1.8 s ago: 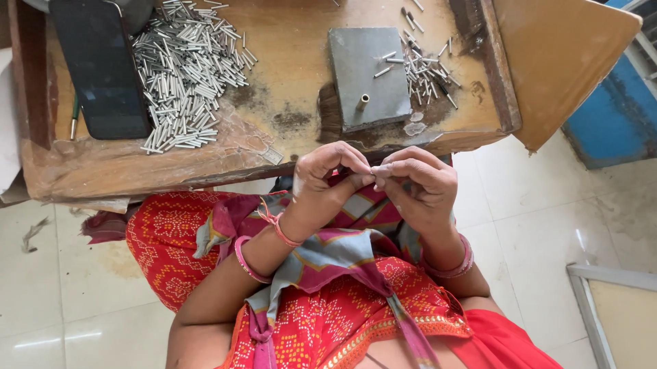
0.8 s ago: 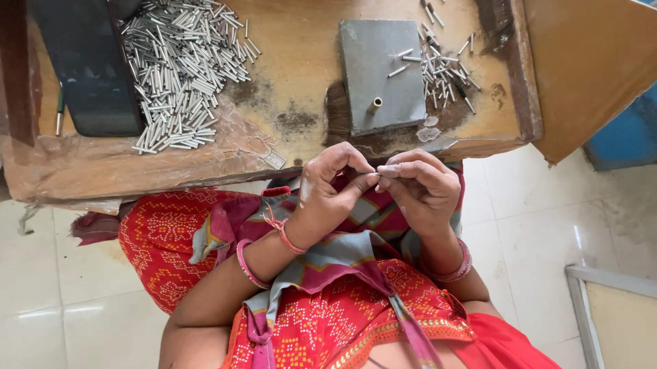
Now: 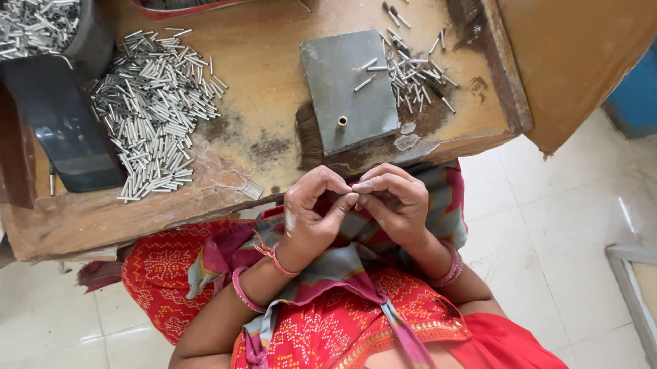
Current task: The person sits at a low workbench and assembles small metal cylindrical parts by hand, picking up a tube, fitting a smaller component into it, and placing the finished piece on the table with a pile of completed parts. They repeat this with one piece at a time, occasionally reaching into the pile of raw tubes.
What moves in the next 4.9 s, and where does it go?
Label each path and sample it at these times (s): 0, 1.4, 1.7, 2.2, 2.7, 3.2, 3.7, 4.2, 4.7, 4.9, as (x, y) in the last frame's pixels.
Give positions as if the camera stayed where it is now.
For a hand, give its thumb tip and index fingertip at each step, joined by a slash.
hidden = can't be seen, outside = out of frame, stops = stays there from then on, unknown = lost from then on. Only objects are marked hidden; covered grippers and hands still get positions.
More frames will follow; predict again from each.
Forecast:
small silver metal tube: (355, 192) (357, 192) (357, 192) (359, 188) (355, 187) (353, 188) (352, 189) (349, 194) (285, 156) (292, 159)
left hand: (354, 196)/(345, 193) (357, 195)/(348, 191) (359, 192)/(350, 189) (362, 188)/(353, 184) (357, 188)/(347, 186) (351, 190)/(342, 196) (353, 198)/(343, 198) (345, 201)/(337, 200) (282, 161)/(270, 163) (286, 161)/(276, 164)
right hand: (358, 195)/(359, 189) (359, 195)/(363, 187) (359, 195)/(364, 186) (360, 190)/(366, 183) (362, 191)/(364, 181) (362, 193)/(360, 184) (363, 196)/(363, 187) (359, 194)/(358, 181) (322, 160)/(314, 149) (308, 163)/(299, 143)

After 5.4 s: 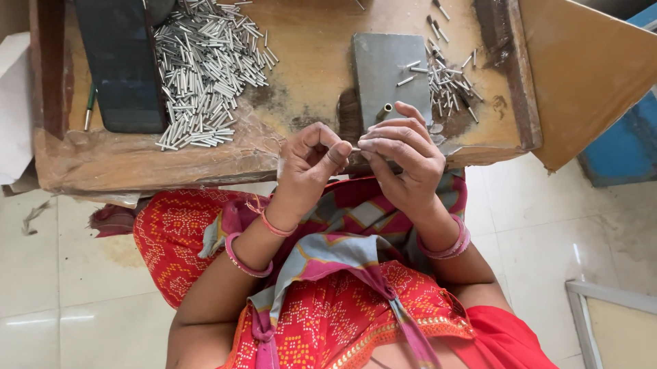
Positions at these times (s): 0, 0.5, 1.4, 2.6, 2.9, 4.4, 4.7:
small silver metal tube: (354, 150) (343, 145) (382, 73) (413, 78) stops
small tuft of brown bristles: hidden hidden hidden hidden (344, 101) (380, 145) (377, 137)
left hand: (347, 146)/(339, 156) (334, 139)/(330, 152) (332, 85)/(327, 93) (336, 105)/(335, 89) (337, 106)/(336, 99) (244, 81)/(252, 68) (256, 79)/(262, 72)
right hand: (364, 148)/(366, 143) (353, 150)/(350, 140) (381, 78)/(376, 65) (350, 101)/(351, 93) (353, 102)/(354, 94) (389, 141)/(389, 138) (385, 136)/(387, 132)

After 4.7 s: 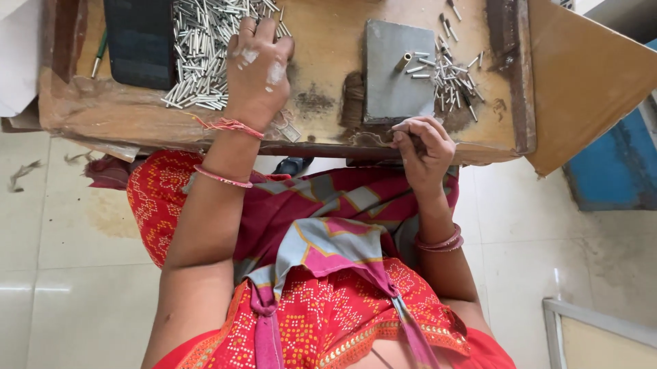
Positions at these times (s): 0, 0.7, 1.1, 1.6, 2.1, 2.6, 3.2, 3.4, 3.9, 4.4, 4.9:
small silver metal tube: hidden hidden hidden (381, 125) (388, 134) (394, 143) (395, 155) stops
small tuft of brown bristles: (390, 131) (397, 132) (397, 128) (384, 125) (394, 134) (405, 145) (399, 156) (398, 157) (396, 155) hidden hidden
left hand: (276, 62)/(283, 56) (290, 33)/(294, 27) (288, 54)/(299, 54) (372, 130)/(381, 120) (384, 148)/(393, 133) (387, 151)/(388, 144) (390, 159)/(384, 156) stops
right hand: (398, 131)/(400, 127) (405, 127)/(408, 126) (405, 128)/(406, 126) (396, 127)/(388, 127) (404, 140)/(397, 133) (419, 154)/(421, 149) (410, 159)/(411, 155) (406, 159)/(408, 156) (398, 158)/(401, 152) (401, 156)/(401, 147) (395, 160)/(402, 156)

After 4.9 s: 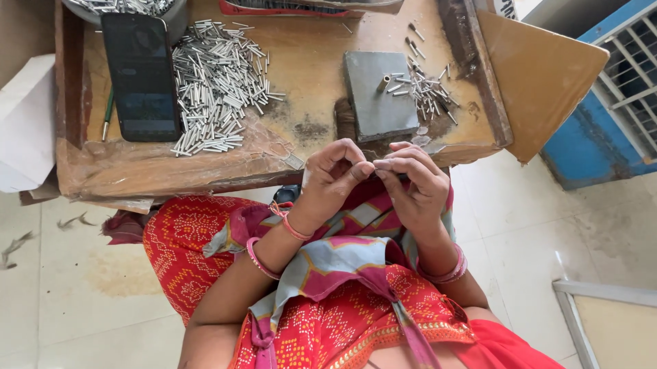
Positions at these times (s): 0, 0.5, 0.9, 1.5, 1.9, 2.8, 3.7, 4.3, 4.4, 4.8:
small silver metal tube: (374, 167) (378, 170) (376, 167) (379, 174) (379, 176) (379, 177) stops
left hand: (371, 167)/(364, 170) (374, 172)/(365, 171) (369, 162)/(363, 175) (374, 169)/(366, 177) (374, 172)/(366, 176) (376, 177)/(367, 180) stops
right hand: (377, 168)/(382, 164) (384, 169)/(390, 169) (381, 179)/(411, 142) (384, 177)/(393, 165) (381, 177)/(389, 174) (386, 178)/(388, 173) (381, 180)/(383, 179) (380, 182)/(384, 181) (378, 183)/(382, 180) (373, 186)/(379, 183)

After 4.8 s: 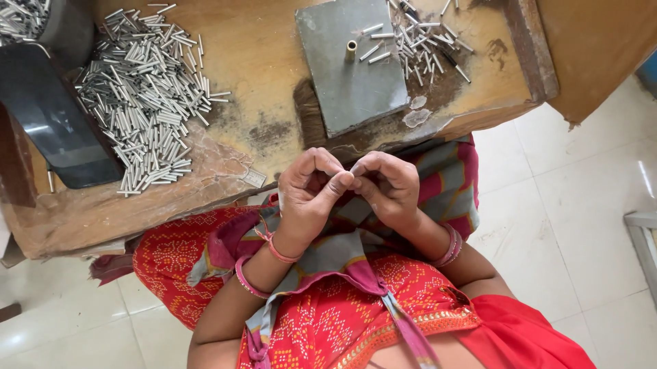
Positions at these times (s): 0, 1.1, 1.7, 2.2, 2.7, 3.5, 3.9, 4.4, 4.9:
small silver metal tube: (351, 177) (342, 175) (337, 184) (342, 179) (363, 153) (361, 147) (360, 148) (358, 150) (356, 155)
left hand: (351, 177)/(339, 178) (340, 177)/(331, 188) (337, 182)/(325, 192) (341, 186)/(326, 191) (343, 184)/(326, 190) (356, 193)/(336, 192) (361, 190)/(341, 191) (364, 190)/(344, 190) (362, 186)/(348, 186)
right hand: (351, 180)/(357, 176) (342, 179)/(346, 177) (339, 191)/(341, 184) (348, 175)/(349, 172) (368, 153)/(374, 150) (368, 146)/(374, 144) (367, 145)/(374, 144) (365, 148)/(372, 145) (364, 150)/(371, 146)

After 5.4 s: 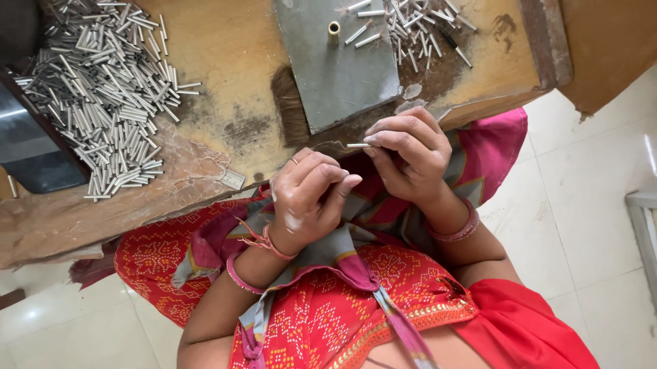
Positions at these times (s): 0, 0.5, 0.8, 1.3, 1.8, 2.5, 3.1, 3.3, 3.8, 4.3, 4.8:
small silver metal tube: (357, 146) (355, 180) (348, 188) (343, 178) (349, 186) (351, 90) hidden hidden hidden hidden hidden
small tuft of brown bristles: hidden hidden hidden hidden hidden hidden hidden hidden hidden (299, 102) (347, 166)
left hand: (359, 176)/(343, 179) (350, 188)/(337, 169) (346, 189)/(337, 187) (337, 181)/(331, 186) (342, 186)/(335, 189) (283, 127)/(274, 129) (300, 76)/(290, 67) (293, 33)/(293, 33) (279, 82)/(276, 75) (288, 105)/(282, 97) (331, 177)/(336, 180)
right hand: (364, 142)/(374, 137) (363, 178)/(371, 173) (357, 183)/(358, 182) (343, 198)/(352, 177) (356, 187)/(353, 181) (365, 84)/(364, 79) (413, 20)/(407, 13) (354, 57)/(344, 55) (303, 87)/(301, 76) (305, 101)/(305, 94) (355, 162)/(347, 157)

